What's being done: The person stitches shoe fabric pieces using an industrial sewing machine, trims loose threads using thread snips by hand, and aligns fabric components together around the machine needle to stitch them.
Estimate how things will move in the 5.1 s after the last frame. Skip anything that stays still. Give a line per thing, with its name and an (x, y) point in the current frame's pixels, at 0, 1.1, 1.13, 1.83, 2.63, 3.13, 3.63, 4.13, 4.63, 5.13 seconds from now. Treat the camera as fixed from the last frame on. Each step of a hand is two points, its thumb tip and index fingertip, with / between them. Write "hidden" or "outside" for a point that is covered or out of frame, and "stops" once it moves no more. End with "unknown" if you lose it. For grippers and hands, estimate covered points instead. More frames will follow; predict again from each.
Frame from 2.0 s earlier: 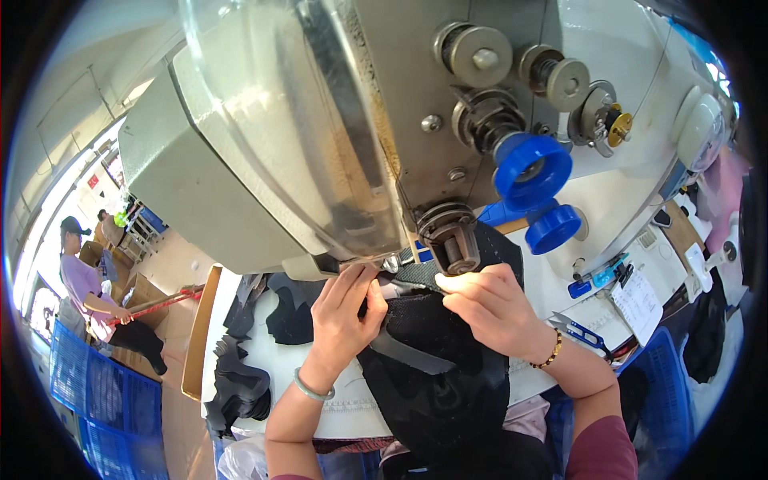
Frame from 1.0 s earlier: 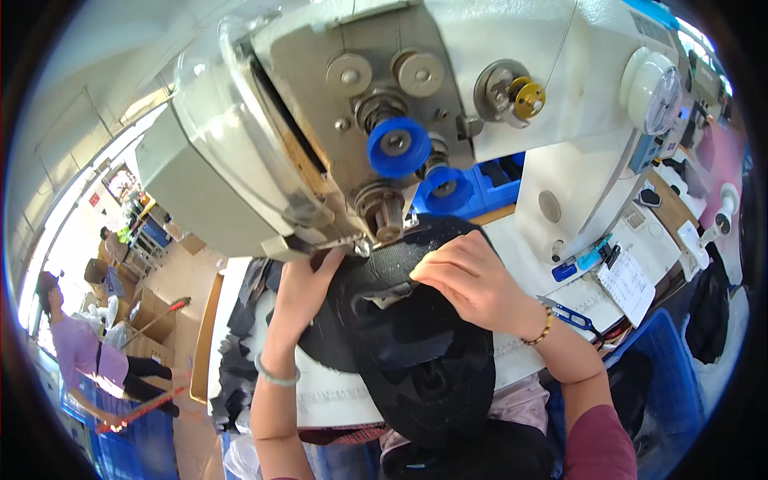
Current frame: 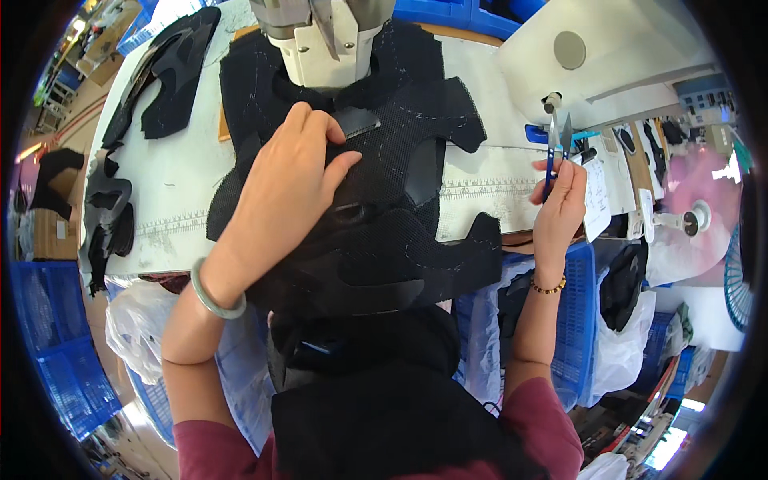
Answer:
black mesh shoe upper: (358, 214) (326, 225) stops
blue thread snips: (557, 154) (443, 109) (440, 110) (473, 90) (491, 85) (481, 27) (214, 77) outside (273, 41) outside
left hand: (348, 156)/(333, 141) (168, 231)/(166, 230) (171, 255)/(167, 256) (233, 58)/(218, 4) (191, 65)/(204, 55) (201, 83)/(210, 79) (170, 76)/(182, 69) outside outside outside
right hand: (552, 165)/(543, 163) (419, 127)/(431, 105) (422, 126)/(436, 102) (455, 111)/(479, 89) (481, 89)/(454, 99) (467, 27)/(439, 41) (206, 35)/(177, 90) outside (243, 80)/(271, 59) outside

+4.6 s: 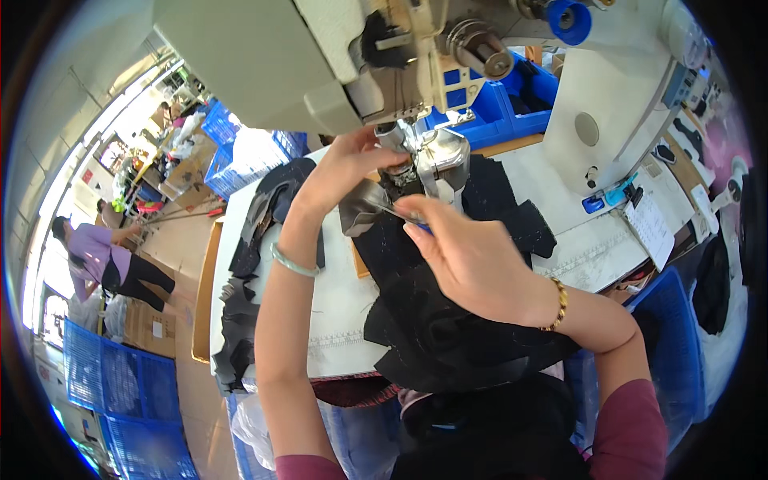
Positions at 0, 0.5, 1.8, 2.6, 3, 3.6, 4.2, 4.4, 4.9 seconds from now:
blue thread snips: (408, 218) (419, 175) hidden (484, 214) (459, 219) (458, 189) (502, 192) (508, 131) (478, 115)
hinged metal bobbin cover: (361, 208) (361, 208) (386, 176) (395, 174) stops
hinged metal bobbin cover: (445, 151) (445, 151) (438, 154) (491, 161) stops
left hand: (401, 153)/(396, 147) (378, 141)/(383, 134) (366, 154)/(378, 148) (352, 158)/(363, 159) (319, 203)/(317, 209) (341, 321)/(334, 322) (347, 377)/(346, 381) (350, 391)/(346, 395) (425, 193)/(432, 144)
right hand: (403, 249)/(410, 230) (421, 188)/(440, 175) (432, 188)/(432, 139) (476, 205)/(459, 231) (448, 187)/(431, 220) (448, 192)/(449, 165) (466, 182)/(467, 171) (475, 131)/(465, 139) (453, 123)/(445, 131)

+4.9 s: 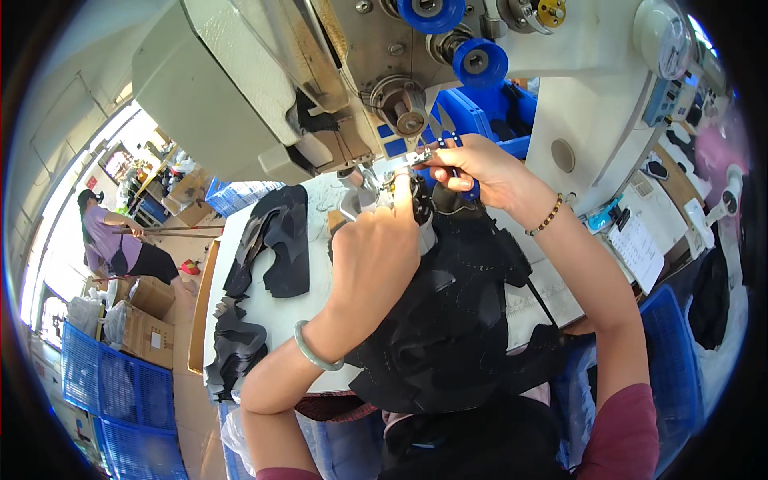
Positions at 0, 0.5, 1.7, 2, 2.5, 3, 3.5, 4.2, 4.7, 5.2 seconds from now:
black mesh shoe upper: (434, 346) (434, 346) (434, 346) (434, 346) (434, 346) (434, 346) (434, 346) (434, 329) (438, 295) (442, 282)
blue thread snips: (451, 146) (433, 163) (480, 147) (458, 180) (436, 207) (440, 204) (527, 233) (585, 254) stops
hinged metal bobbin cover: (454, 200) (454, 200) (445, 182) (415, 184) (414, 184) (414, 184) (414, 184) (414, 184) hidden hidden
left hand: (395, 225)/(402, 178) (356, 221)/(363, 211) (372, 175)/(380, 170) (370, 174)/(380, 168) (369, 169)/(380, 168) (372, 164)/(383, 164) (351, 170)/(361, 172) (443, 292)/(428, 288) (384, 230)/(394, 253) (373, 244)/(393, 217)
right hand: (426, 156)/(419, 163) (398, 149)/(399, 157) (459, 141)/(460, 173) (429, 205)/(433, 174) (432, 224)/(447, 176) (429, 250)/(446, 208) (441, 230)/(460, 215) (460, 348)/(456, 300) (453, 241)/(415, 222) (433, 220)/(407, 210)

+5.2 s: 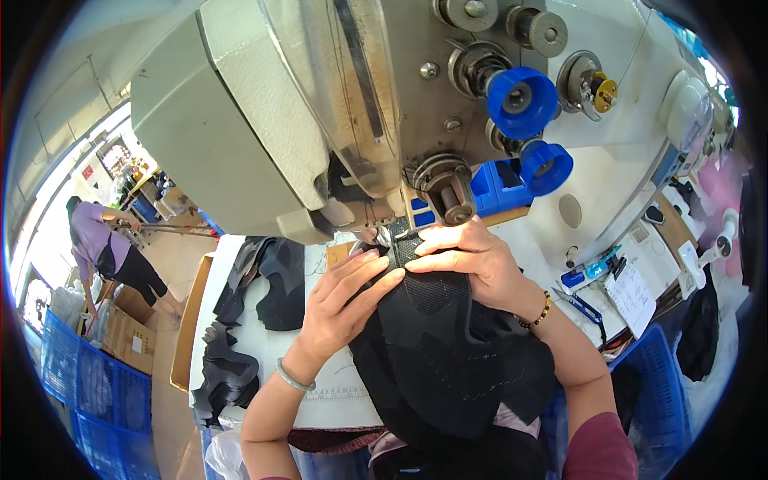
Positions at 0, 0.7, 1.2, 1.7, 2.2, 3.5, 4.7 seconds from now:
left hand: (376, 295)/(401, 274) (374, 292)/(400, 272) (374, 293)/(400, 275) (375, 289)/(396, 265) (380, 313)/(407, 295) (390, 296)/(408, 285) (390, 302)/(403, 282)
right hand: (439, 277)/(416, 268) (456, 275)/(429, 263) (452, 280)/(428, 269) (460, 276)/(432, 262) (464, 281)/(435, 274) (461, 269)/(438, 263) (460, 256)/(434, 245)

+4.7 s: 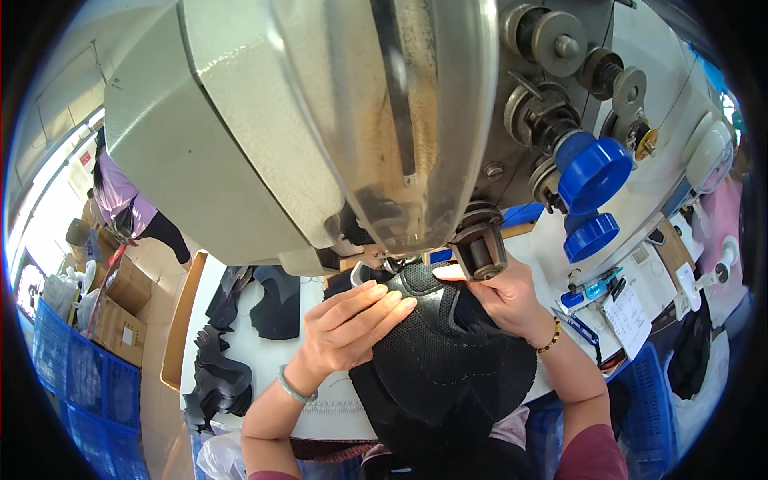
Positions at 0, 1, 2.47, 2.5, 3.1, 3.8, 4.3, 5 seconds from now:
black mesh shoe upper: (442, 358) (427, 359) (435, 353) (434, 353) (431, 354) stops
left hand: (391, 323)/(405, 305) (350, 330)/(394, 307) (397, 316)/(397, 289) (397, 315)/(399, 289) (381, 321)/(389, 289) (373, 307)/(383, 279) (366, 298)/(373, 272) (377, 294)/(373, 266)
right hand: (465, 279)/(440, 269) (466, 280)/(438, 266) (466, 291)/(439, 276) (465, 293)/(439, 277) (463, 307)/(439, 290) (449, 320)/(432, 298) (447, 318)/(432, 298) (452, 314)/(440, 297)

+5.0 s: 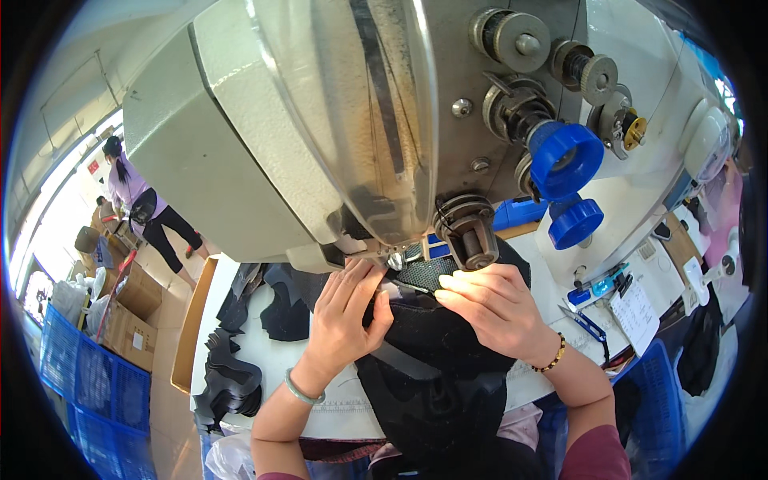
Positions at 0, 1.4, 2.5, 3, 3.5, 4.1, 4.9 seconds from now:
black mesh shoe upper: (432, 354) (438, 387) (423, 390) (428, 391) (415, 388) (423, 386) (446, 390)
blue thread snips: (584, 323) (574, 321) (476, 341) (481, 332) (570, 323) stops
left hand: (383, 293)/(379, 266) (415, 379)/(408, 364) (443, 343)/(435, 335) (412, 332)/(405, 325) (326, 448)/(325, 447) (378, 371)/(374, 357) (397, 416)/(412, 400)
right hand: (457, 312)/(444, 295) (573, 326)/(579, 319) (481, 347)/(485, 333) (479, 341)/(485, 330) (530, 364)/(537, 340) (426, 450)/(404, 421) (409, 445)/(397, 423)

